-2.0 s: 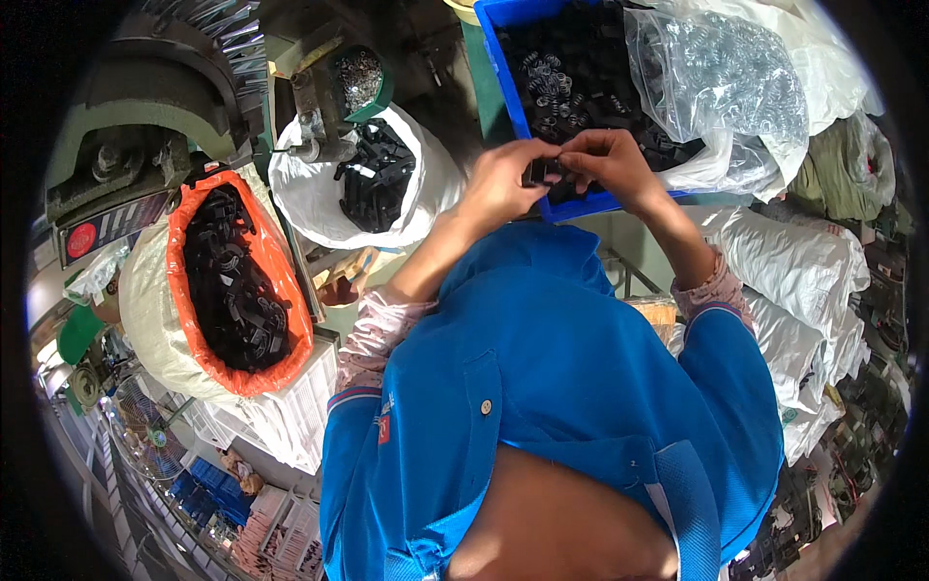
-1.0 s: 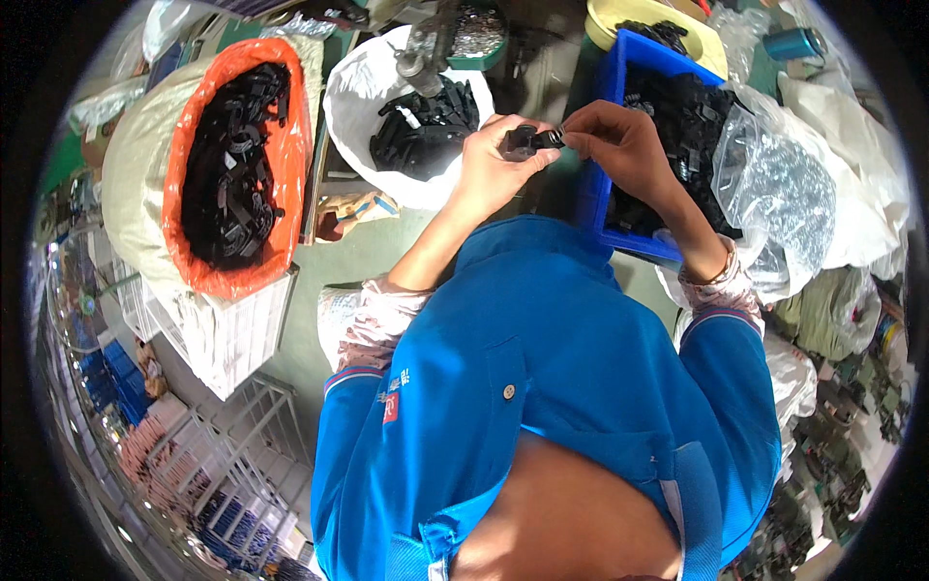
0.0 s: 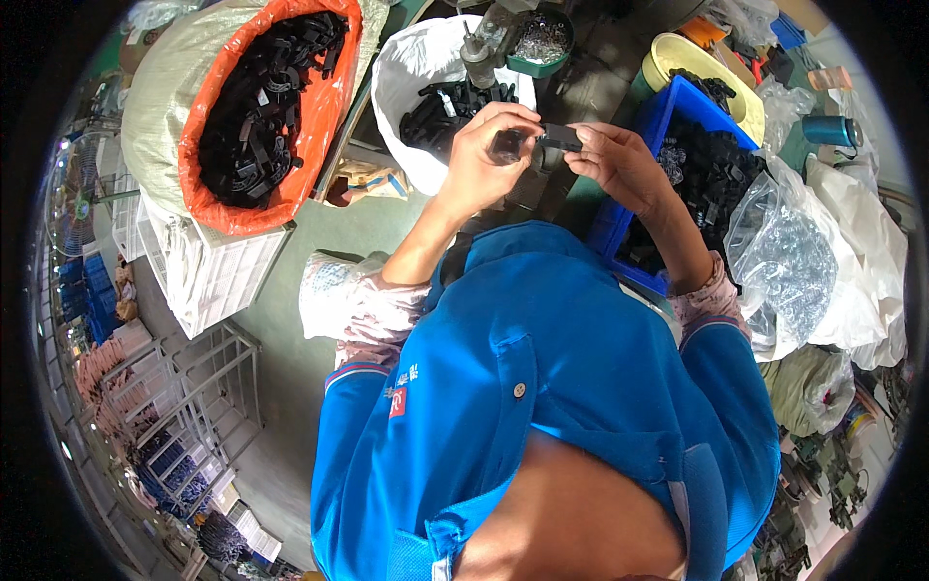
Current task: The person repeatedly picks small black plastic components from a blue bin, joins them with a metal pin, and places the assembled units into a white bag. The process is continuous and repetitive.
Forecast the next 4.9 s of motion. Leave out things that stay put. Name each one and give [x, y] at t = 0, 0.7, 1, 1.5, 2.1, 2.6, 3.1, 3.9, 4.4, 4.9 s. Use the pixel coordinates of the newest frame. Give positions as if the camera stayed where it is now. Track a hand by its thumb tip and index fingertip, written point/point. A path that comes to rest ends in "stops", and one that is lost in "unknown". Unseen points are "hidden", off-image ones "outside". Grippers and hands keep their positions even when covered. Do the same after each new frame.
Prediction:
curved black plastic handle: [507, 145] [496, 128] [493, 125] [504, 147] [542, 176] [550, 173] [558, 145] [539, 113] [483, 97] [447, 75]
small black plastic slider: [562, 138] [564, 128] [563, 124] [589, 121] [580, 125] [576, 140] hidden hidden hidden hidden
small metal coil spring: [547, 128] [547, 125] [547, 122] [572, 123] [566, 142] hidden hidden hidden hidden hidden
black plastic hinge piece: hidden hidden hidden hidden hidden hidden hidden [684, 65] [538, 82] [505, 66]
left hand: [531, 143]/[537, 133] [535, 124]/[527, 124] [534, 119]/[526, 122] [491, 112]/[526, 121] [554, 170]/[563, 149] [563, 167]/[567, 152] [579, 152]/[563, 134] [546, 125]/[527, 131] [488, 118]/[466, 116] [458, 86]/[437, 81]
right hand: [586, 131]/[567, 129] [584, 133]/[575, 118] [578, 133]/[575, 117] [609, 119]/[590, 109] [595, 114]/[587, 108] [589, 126]/[583, 119] [607, 129]/[596, 124] [698, 66]/[693, 61] [549, 92]/[548, 72] [499, 78]/[501, 55]

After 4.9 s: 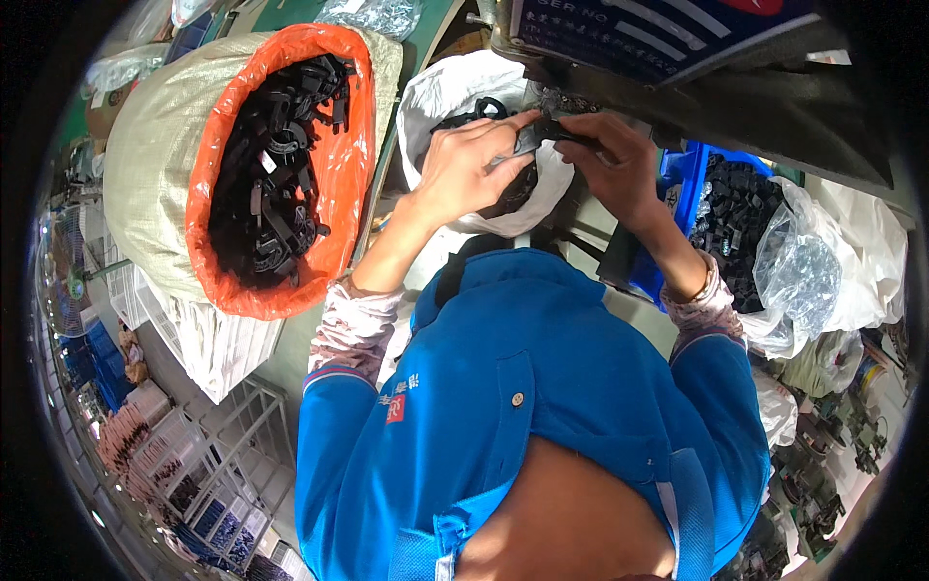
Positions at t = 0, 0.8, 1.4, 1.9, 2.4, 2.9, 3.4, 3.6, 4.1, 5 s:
curved black plastic handle: [511, 147] [504, 119] [514, 113] hidden hidden hidden hidden hidden hidden hidden
black plastic hinge piece: [569, 135] [558, 103] [589, 101] hidden hidden hidden hidden hidden hidden hidden
curved black plastic handle: hidden hidden hidden hidden [222, 204] [460, 196] [611, 213] [659, 243] [646, 267] [630, 228]
small black plastic slider: hidden hidden hidden hidden hidden hidden hidden [708, 284] [653, 279] [647, 233]
left hand: [523, 159]/[501, 154] [514, 133]/[510, 113] [519, 132]/[514, 114] [332, 171]/[309, 154] [219, 209]/[214, 201] [459, 166]/[471, 153] [636, 229]/[635, 220] [677, 267]/[678, 251] [660, 260]/[658, 249] [654, 251]/[645, 244]
right hand: [563, 147]/[564, 123] [572, 121]/[569, 104] [591, 105]/[588, 85] [602, 79]/[604, 68] [577, 100]/[569, 94] [531, 108]/[533, 99] [687, 281]/[695, 271] [702, 285]/[709, 275] [670, 280]/[666, 273] [677, 221]/[667, 209]

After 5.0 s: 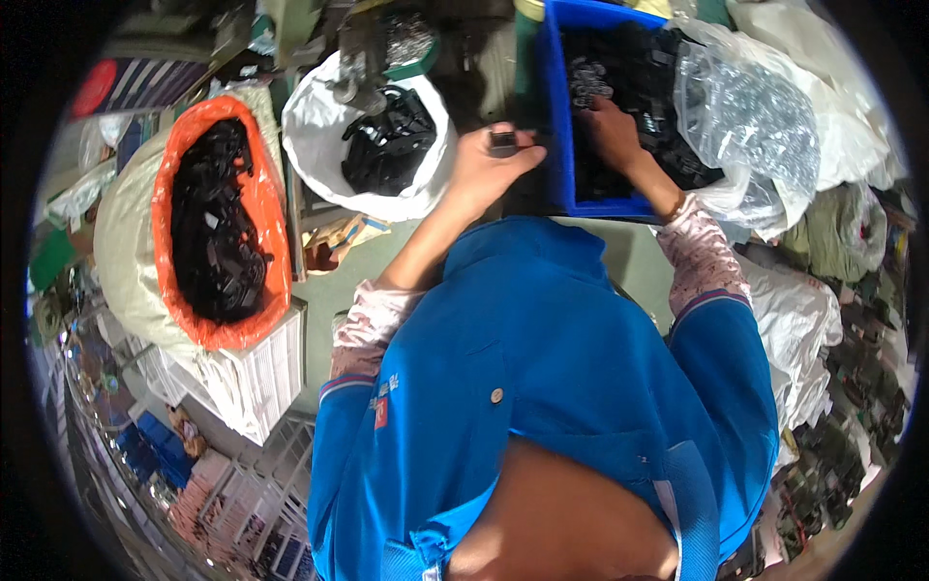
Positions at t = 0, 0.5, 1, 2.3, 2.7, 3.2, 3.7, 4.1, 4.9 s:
curved black plastic handle: [501, 142] [483, 140] [415, 146] [441, 165] [454, 162] [461, 122] [460, 120] [425, 117] [379, 121]
small black plastic slider: [524, 139] [521, 130] [432, 126] [461, 92] [468, 103] hidden hidden hidden hidden
small metal coil spring: hidden [537, 124] [432, 116] [457, 115] hidden hidden hidden hidden hidden
black plastic hinge piece: hidden hidden hidden hidden hidden hidden hidden outside [423, 80]
left hand: [539, 155]/[530, 152] [520, 148]/[509, 148] [454, 132]/[427, 112] [458, 156]/[458, 125] [474, 149]/[473, 123] [486, 119]/[455, 107] [473, 121]/[454, 138] [443, 114]/[428, 134] [397, 129]/[376, 146]
right hand: [596, 121]/[579, 113] [554, 121]/[547, 113] [463, 109]/[446, 93] [475, 75]/[463, 72] [479, 86]/[469, 82] [494, 94]/[483, 90] outside outside [443, 75]/[428, 60]

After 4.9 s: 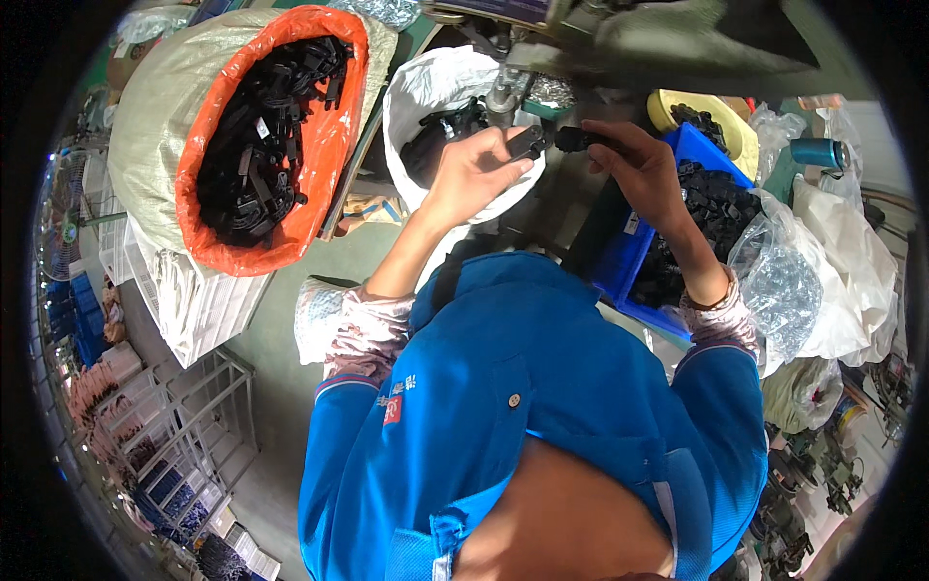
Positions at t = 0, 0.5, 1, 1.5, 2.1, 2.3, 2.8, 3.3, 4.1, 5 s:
curved black plastic handle: [514, 147] [466, 134] [477, 114] [490, 100] [477, 84] [480, 87] [481, 84] hidden hidden hidden
black plastic hinge piece: [575, 139] [526, 125] [527, 114] [538, 103] [545, 100] [551, 103] [563, 94] hidden hidden hidden
curved black plastic handle: hidden hidden hidden hidden hidden hidden hidden hidden [239, 222] [490, 272]
left hand: [525, 164]/[497, 167] [479, 147]/[452, 143] [474, 129]/[491, 99] [487, 109]/[487, 92] [457, 101]/[462, 84] [462, 98]/[471, 87] [471, 106]/[472, 89] [292, 177]/[281, 164] [230, 202]/[229, 195] [631, 295]/[636, 299]
right hand: [596, 148]/[588, 125] [547, 138]/[537, 111] [527, 126]/[530, 105] [538, 103]/[538, 94] [554, 90]/[554, 78] [546, 101]/[550, 78] [576, 95]/[587, 75] [548, 84]/[545, 77] [626, 217]/[628, 209] [688, 268]/[685, 261]

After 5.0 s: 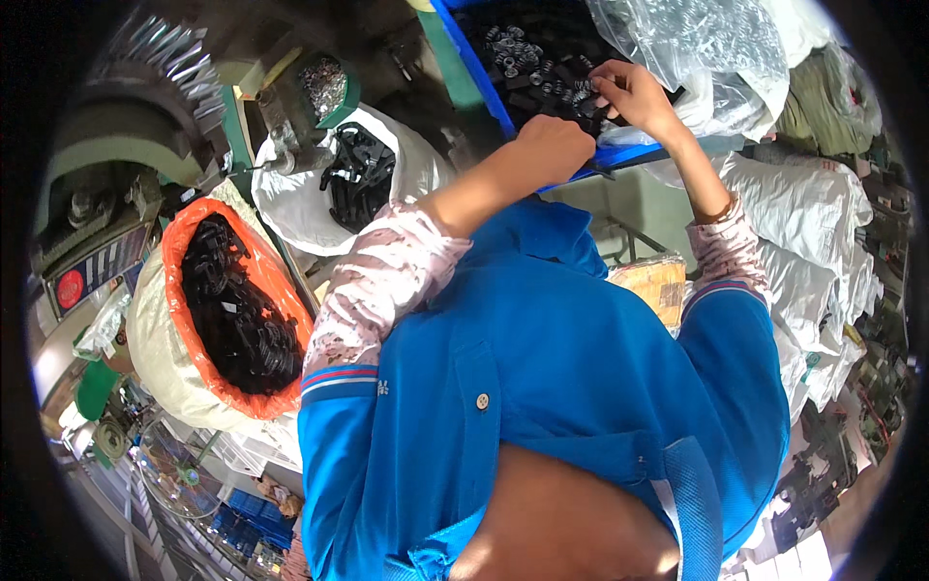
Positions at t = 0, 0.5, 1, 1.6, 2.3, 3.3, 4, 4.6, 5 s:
curved black plastic handle: [433, 253] [584, 164] [582, 166] [533, 54] [457, 57] [349, 145] [305, 172] [344, 211] [329, 191]
small black plastic slider: hidden [623, 86] [629, 98] [585, 89] [519, 86] [377, 127] [377, 124] [391, 147] [388, 145]
small metal coil spring: hidden [607, 83] [613, 95] [572, 86] [590, 86] [373, 122] [359, 134] [377, 161] [372, 158]
left hand: [567, 158]/[579, 155] [549, 156]/[557, 154] [548, 161]/[567, 153] [569, 87]/[568, 77] [505, 70]/[518, 57] [394, 133]/[367, 121] [338, 149]/[345, 144] [315, 193]/[326, 187] [309, 187]/[331, 171]
right hand: [595, 82]/[589, 78] [623, 84]/[609, 74] [629, 93]/[616, 84] [597, 76]/[582, 76] [602, 90]/[595, 71] [409, 106]/[393, 99] [395, 116]/[382, 113] [409, 134]/[389, 134] [405, 134]/[388, 132]

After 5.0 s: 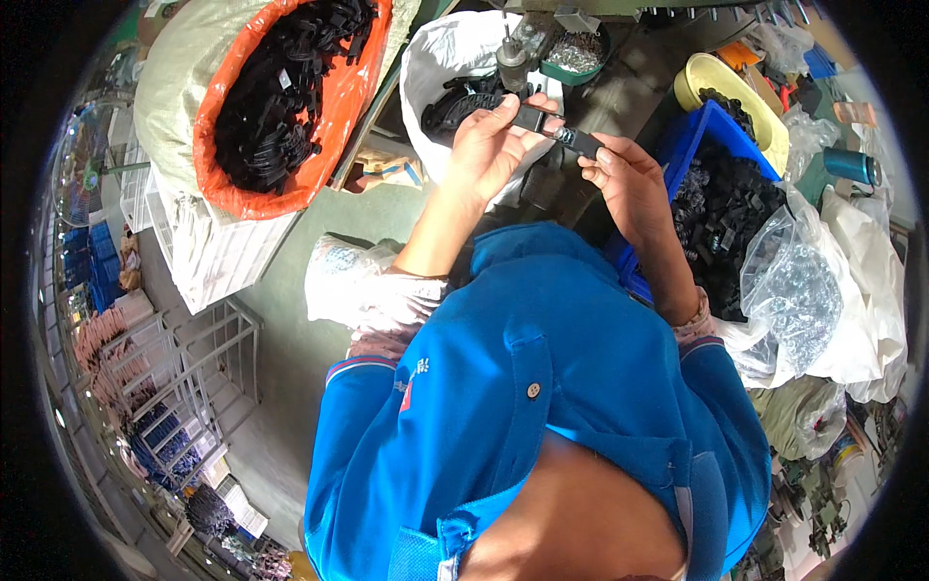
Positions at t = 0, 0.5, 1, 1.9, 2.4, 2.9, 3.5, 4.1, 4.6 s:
curved black plastic handle: [511, 113] [499, 102] [507, 107] [587, 150] [550, 135] [550, 100] [501, 93] [498, 44] [482, 54]
small black plastic slider: [584, 144] [587, 134] [582, 124] hidden hidden hidden hidden hidden hidden
black plastic hinge piece: hidden hidden hidden hidden [754, 119] [649, 102] [564, 88] [544, 51] [544, 53]
left hand: [506, 92]/[529, 104] [521, 94]/[522, 99] [543, 108]/[543, 99] [594, 160]/[582, 148] [571, 143]/[550, 151] [556, 117]/[530, 114] [514, 109]/[505, 93] [494, 58]/[502, 30] [494, 63]/[489, 47]
right hand: [605, 154]/[593, 137] [609, 142]/[599, 129] [598, 130]/[596, 123] [671, 122]/[667, 112] [749, 114]/[755, 118] [674, 102]/[666, 90] [566, 99]/[560, 78] [536, 67]/[541, 50] [553, 60]/[551, 47]

